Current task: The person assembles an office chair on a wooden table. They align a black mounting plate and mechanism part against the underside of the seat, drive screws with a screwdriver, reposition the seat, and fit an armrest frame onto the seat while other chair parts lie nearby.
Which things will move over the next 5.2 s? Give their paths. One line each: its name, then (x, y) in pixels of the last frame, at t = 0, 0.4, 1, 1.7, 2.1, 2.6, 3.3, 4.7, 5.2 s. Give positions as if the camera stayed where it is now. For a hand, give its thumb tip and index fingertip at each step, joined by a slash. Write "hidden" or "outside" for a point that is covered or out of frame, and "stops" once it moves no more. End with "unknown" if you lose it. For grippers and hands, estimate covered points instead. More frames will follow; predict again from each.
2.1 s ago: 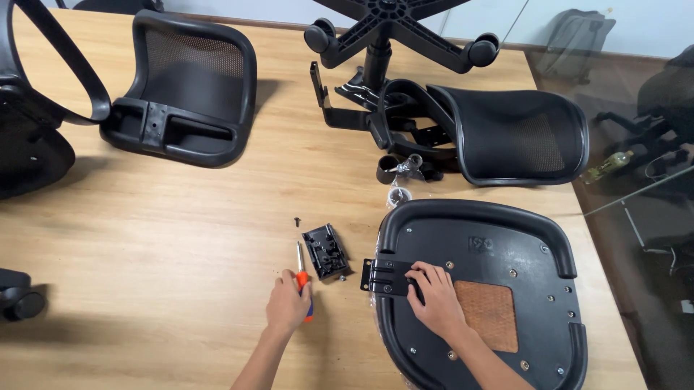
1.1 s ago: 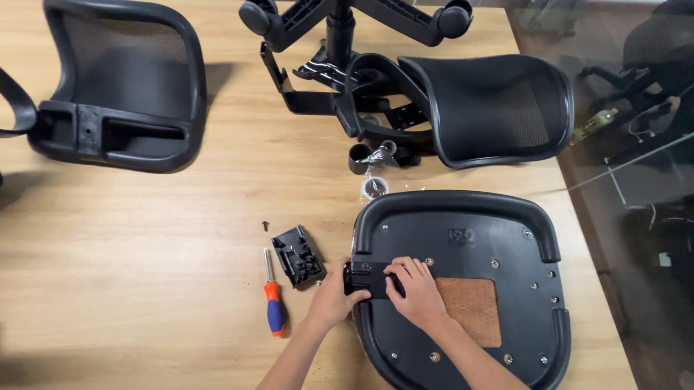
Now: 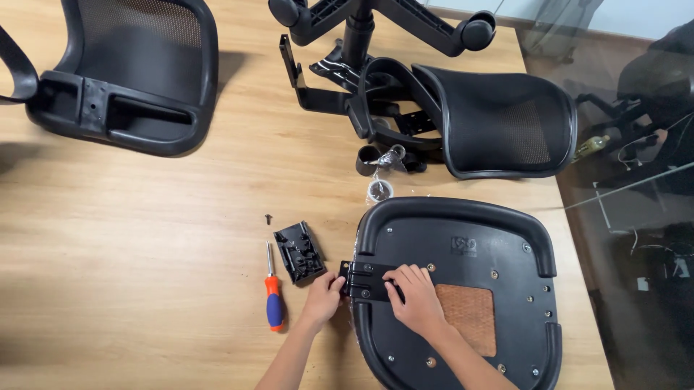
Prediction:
black loop armrest: (388, 100) (388, 100) (388, 100) (388, 100) (387, 93) (386, 99) (376, 108) (310, 241) (285, 257)
left hand: (342, 279)/(346, 285) (342, 279)/(339, 271) (384, 245)/(370, 216) (378, 241)/(358, 213) (380, 238)/(358, 212) (381, 239)/(358, 213) (372, 246)/(361, 230) (342, 298)/(327, 281) (322, 296)/(312, 282)
right hand: (389, 285)/(387, 279) (389, 286)/(388, 281) (391, 222)/(389, 217) (387, 179)/(384, 174) (372, 138)/(379, 124) (385, 149)/(383, 127) (385, 154)/(373, 130) (379, 246)/(361, 220) (369, 268)/(359, 245)

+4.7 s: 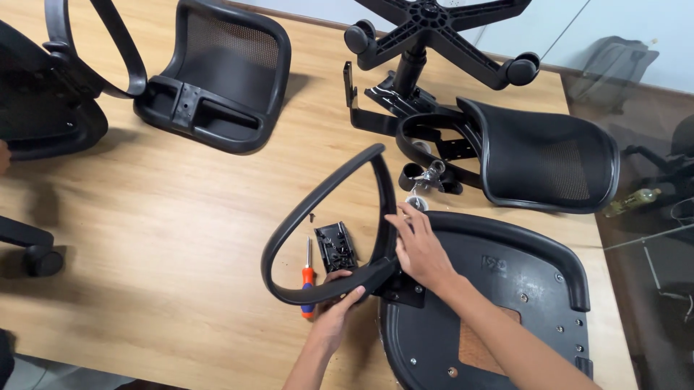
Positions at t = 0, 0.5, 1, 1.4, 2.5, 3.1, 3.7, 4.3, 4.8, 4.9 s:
black loop armrest: (338, 233) (314, 246) (311, 246) (316, 247) (341, 226) (350, 228) (342, 220) (337, 189) (334, 177) (334, 178)
left hand: (361, 291)/(349, 275) (343, 288)/(335, 275) (340, 287)/(334, 275) (341, 286)/(336, 275) (364, 282)/(356, 269) (367, 273)/(368, 271) (328, 262)/(341, 264) (321, 202)/(325, 212) (308, 182)/(300, 196) (308, 182)/(300, 196)
right hand: (400, 245)/(386, 218) (389, 267)/(382, 246) (383, 274)/(373, 260) (381, 273)/(384, 272) (394, 256)/(388, 254) (393, 243)/(389, 244) (385, 232)/(384, 232) (379, 231)/(394, 215) (374, 221)/(379, 204) (372, 218)/(377, 201)

